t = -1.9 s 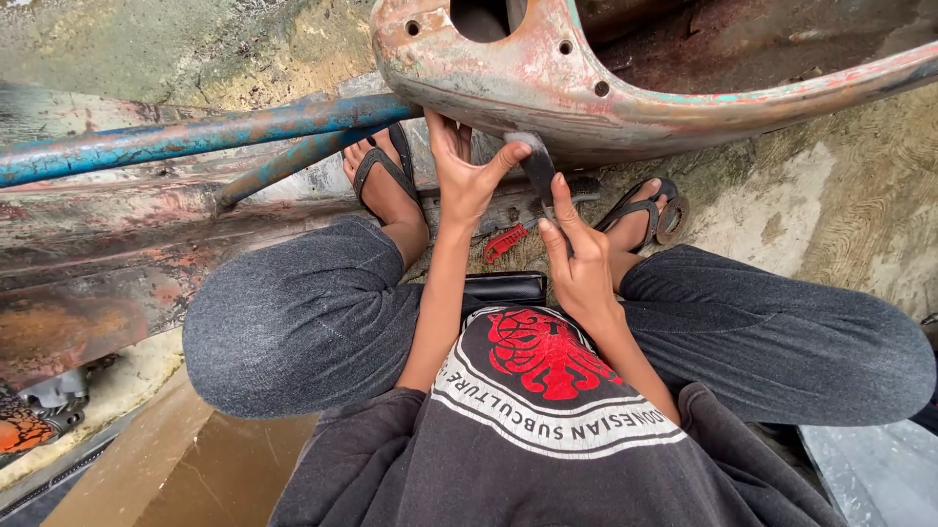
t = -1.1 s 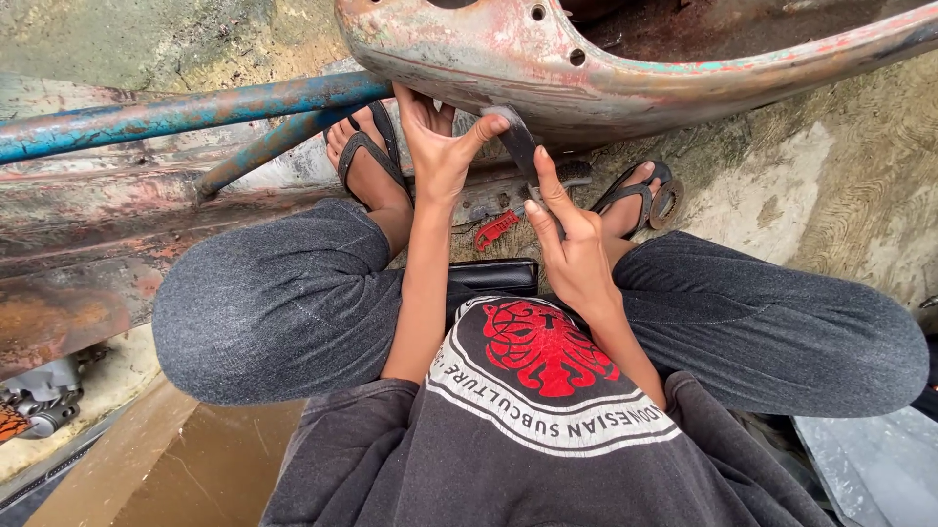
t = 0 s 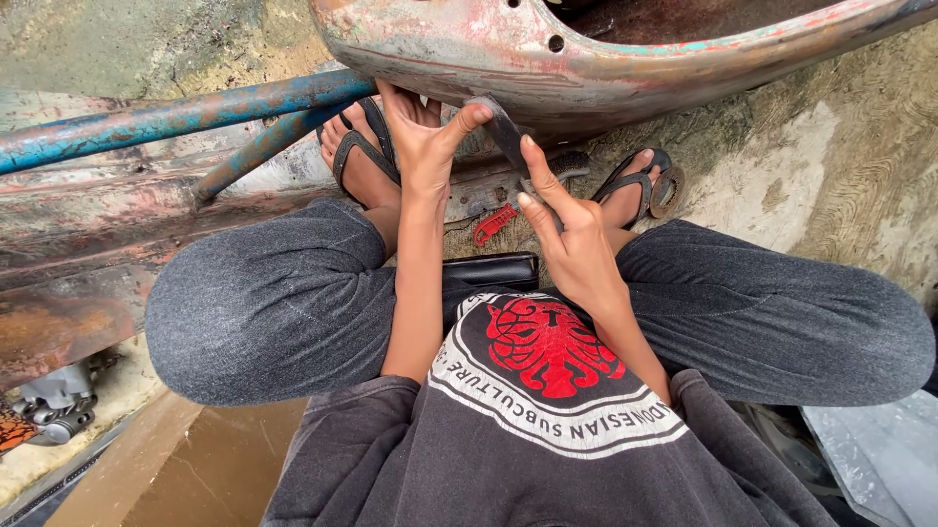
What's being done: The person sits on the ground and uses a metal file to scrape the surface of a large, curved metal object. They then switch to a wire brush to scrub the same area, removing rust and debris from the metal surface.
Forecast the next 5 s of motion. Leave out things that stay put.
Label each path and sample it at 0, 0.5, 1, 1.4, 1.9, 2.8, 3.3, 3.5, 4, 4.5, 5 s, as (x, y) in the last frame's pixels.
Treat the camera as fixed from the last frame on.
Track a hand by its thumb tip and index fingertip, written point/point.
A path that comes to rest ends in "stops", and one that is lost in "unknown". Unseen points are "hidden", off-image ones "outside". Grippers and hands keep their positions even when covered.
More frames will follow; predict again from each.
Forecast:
flat dark metal file: (510, 139) (515, 134) (483, 127) (509, 143) (505, 139) (471, 125) (514, 147) (509, 143) stops
left hand: (482, 104)/(398, 48) (485, 100)/(391, 47) (448, 91)/(388, 41) (489, 111)/(378, 52) (486, 107)/(381, 42) (427, 86)/(379, 45) (487, 114)/(378, 51) (478, 108)/(391, 41) (475, 104)/(399, 41) (477, 107)/(400, 43) (470, 103)/(402, 44)
right hand: (524, 199)/(528, 140) (541, 197)/(534, 135) (507, 193)/(507, 132) (527, 202)/(523, 144) (524, 194)/(519, 133) (508, 187)/(497, 121) (530, 207)/(531, 153) (521, 206)/(529, 152) (519, 200)/(527, 144) stops

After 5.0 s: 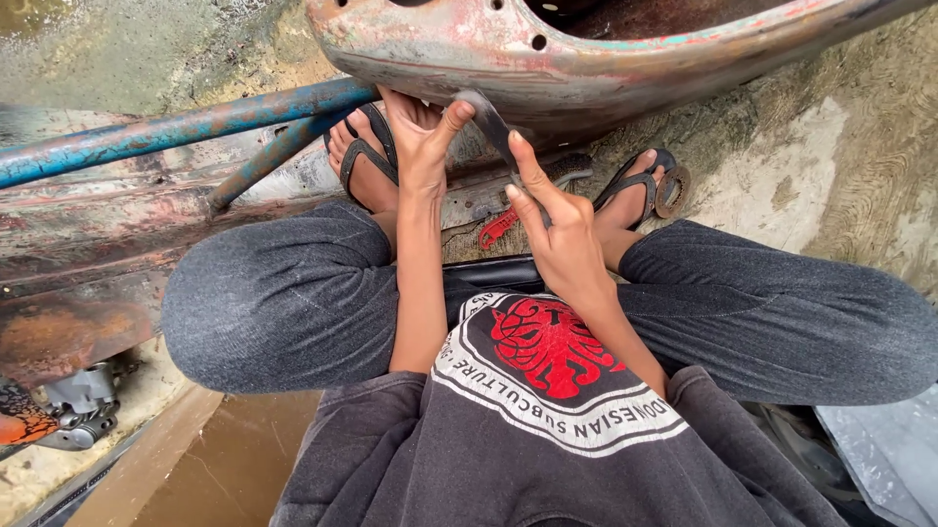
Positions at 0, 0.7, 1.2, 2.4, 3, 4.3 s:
flat dark metal file: (498, 133) (468, 124) (502, 135) (500, 131) (493, 130) (505, 127)
left hand: (463, 103)/(399, 50) (429, 99)/(380, 50) (467, 104)/(394, 47) (461, 104)/(389, 51) (458, 103)/(389, 52) (470, 99)/(391, 46)
right hand: (512, 192)/(516, 137) (500, 197)/(496, 138) (519, 199)/(520, 140) (519, 190)/(519, 132) (516, 191)/(513, 131) (522, 188)/(522, 129)

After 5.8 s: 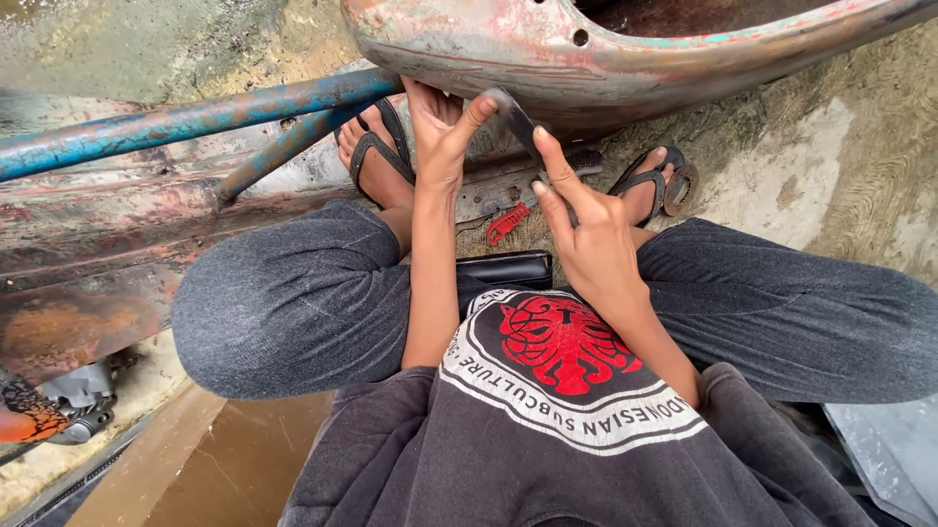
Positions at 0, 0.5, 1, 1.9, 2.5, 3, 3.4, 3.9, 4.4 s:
flat dark metal file: (523, 129) (525, 130) (524, 126) (510, 120) (471, 111) (517, 127) (488, 109) (491, 108) (505, 119)
left hand: (489, 99)/(420, 40) (490, 100)/(422, 39) (488, 97)/(420, 37) (471, 94)/(403, 42) (429, 94)/(400, 51) (487, 101)/(417, 38) (453, 89)/(416, 38) (456, 87)/(412, 35) (473, 96)/(416, 36)
right hand: (540, 190)/(544, 132) (543, 196)/(547, 140) (545, 191)/(549, 135) (547, 193)/(544, 134) (519, 188)/(512, 126) (536, 194)/(541, 136) (512, 179)/(511, 116) (516, 177)/(514, 116) (529, 188)/(527, 128)

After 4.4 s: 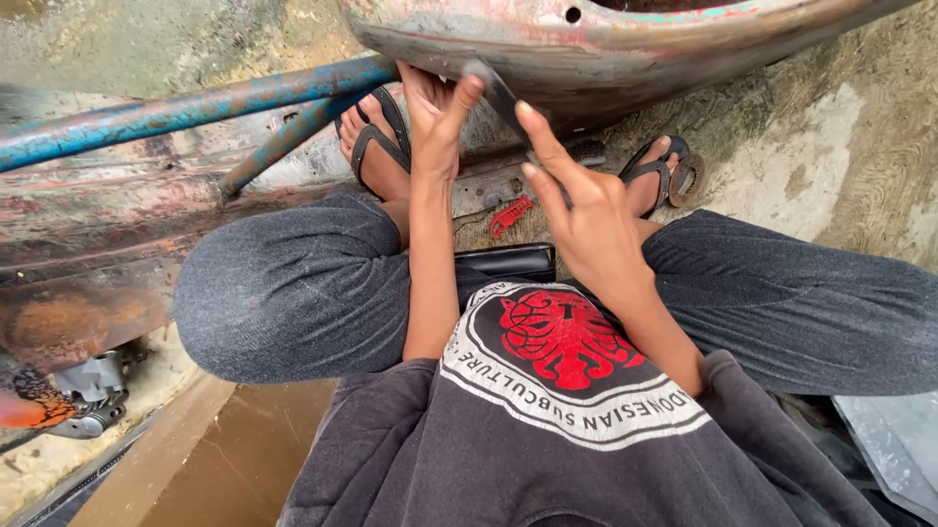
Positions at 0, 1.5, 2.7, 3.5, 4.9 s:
flat dark metal file: (506, 102) (468, 90) (489, 101) (474, 96) (486, 98)
left hand: (473, 81)/(417, 23) (433, 81)/(408, 28) (456, 83)/(406, 28) (442, 77)/(411, 27) (448, 79)/(415, 27)
right hand: (530, 170)/(527, 109) (508, 163)/(498, 104) (519, 173)/(515, 112) (502, 168)/(496, 108) (505, 166)/(505, 104)

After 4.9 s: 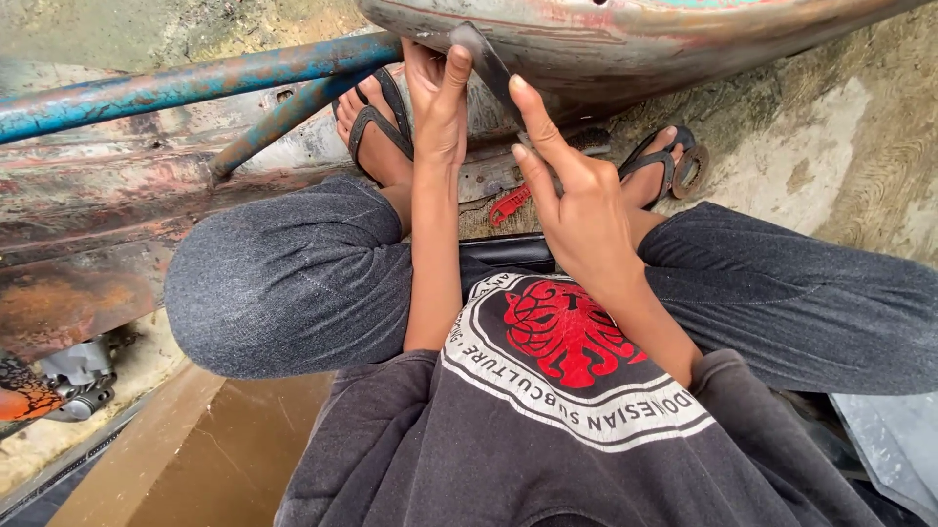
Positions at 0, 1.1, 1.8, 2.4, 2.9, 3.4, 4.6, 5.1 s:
flat dark metal file: (498, 78) (546, 101) (521, 100) (517, 96) (542, 105) (557, 105) (562, 100) (563, 97)
left hand: (457, 57)/outside (526, 85)/outside (511, 70)/outside (496, 68)/(412, 2) (519, 78)/outside (531, 74)/outside (537, 67)/outside (532, 65)/outside
right hand: (519, 152)/(522, 85) (566, 167)/(564, 94) (543, 172)/(536, 107) (545, 164)/(533, 104) (557, 171)/(556, 113) (573, 171)/(577, 114) (576, 168)/(581, 108) (583, 163)/(587, 101)

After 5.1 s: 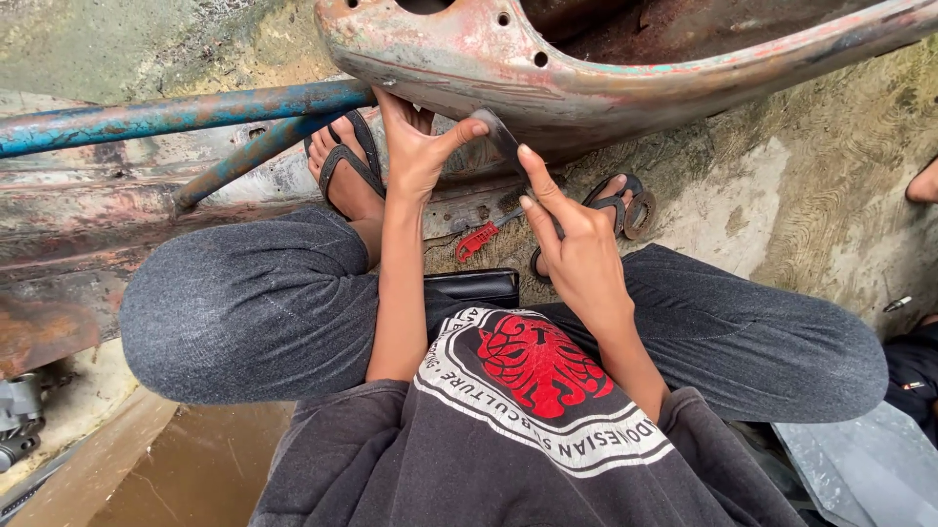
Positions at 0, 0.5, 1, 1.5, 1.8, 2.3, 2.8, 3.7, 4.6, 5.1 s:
flat dark metal file: (509, 146) (507, 151) (505, 147) (485, 143) (503, 152) (505, 151) (511, 160) (508, 154) (499, 146) (495, 150)
left hand: (483, 119)/(389, 53) (483, 123)/(379, 60) (478, 117)/(383, 51) (460, 124)/(385, 63) (487, 132)/(385, 62) (493, 126)/(388, 54) (493, 135)/(387, 53) (490, 126)/(392, 55) (477, 118)/(385, 52) (476, 124)/(389, 53)
right hand: (526, 204)/(527, 151) (528, 211)/(526, 158) (524, 205)/(523, 152) (510, 205)/(507, 152) (521, 207)/(522, 156) (515, 205)/(521, 155) (526, 213)/(528, 165) (511, 207)/(523, 158) (511, 204)/(514, 153) (508, 210)/(509, 158)

